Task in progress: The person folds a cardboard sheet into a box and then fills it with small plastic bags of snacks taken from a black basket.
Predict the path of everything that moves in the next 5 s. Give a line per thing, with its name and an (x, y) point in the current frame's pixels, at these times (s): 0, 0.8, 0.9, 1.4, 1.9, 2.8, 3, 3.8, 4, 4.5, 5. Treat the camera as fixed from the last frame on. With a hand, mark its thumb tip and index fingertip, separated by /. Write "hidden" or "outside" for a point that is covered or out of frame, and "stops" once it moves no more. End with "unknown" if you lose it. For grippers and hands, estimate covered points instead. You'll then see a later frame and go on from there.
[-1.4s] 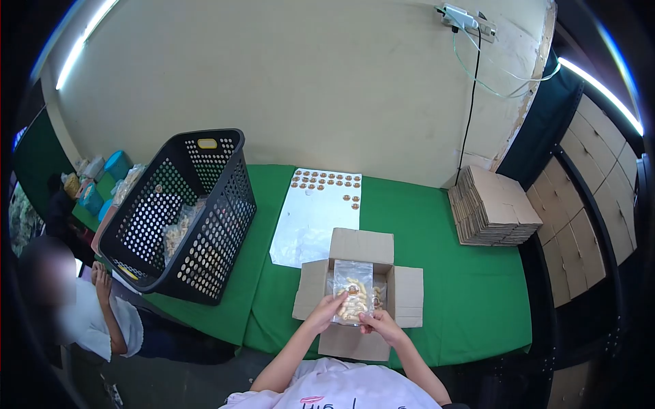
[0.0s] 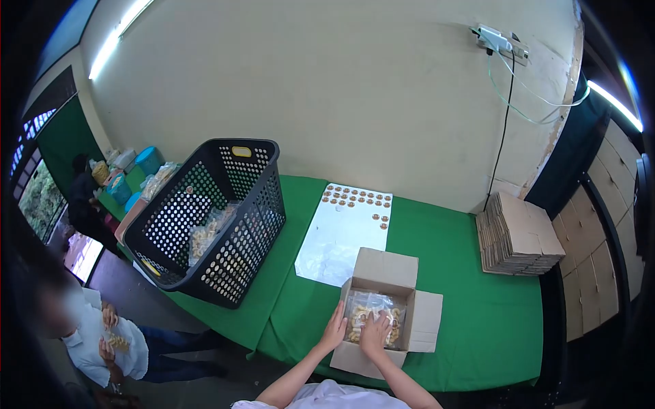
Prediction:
clear plastic bag of snacks: (372, 318) (376, 320) (378, 320) (385, 320) (385, 320) (385, 320) (385, 320) (385, 320) hidden hidden hidden
clear plastic bag of snacks: hidden hidden hidden hidden hidden (171, 218) (171, 203) (354, 305) (379, 312) (390, 305) (387, 307)
left hand: (346, 319)/(341, 302) (208, 262)/(218, 265) (155, 247)/(165, 246) (154, 232)/(158, 230) (162, 242)/(165, 238) (157, 239)/(160, 237) (158, 245)/(158, 242) (349, 310)/(352, 305) (373, 316)/(375, 311) (390, 311)/(387, 305) (386, 313)/(383, 306)
right hand: (364, 327)/(374, 312) (367, 326)/(368, 318) (367, 329)/(367, 322) (286, 274)/(278, 271) (182, 222)/(183, 219) (170, 219)/(171, 207) (182, 211)/(177, 190) (364, 324)/(373, 305) (382, 321)/(383, 314) (395, 306)/(393, 305) (395, 304)/(391, 307)

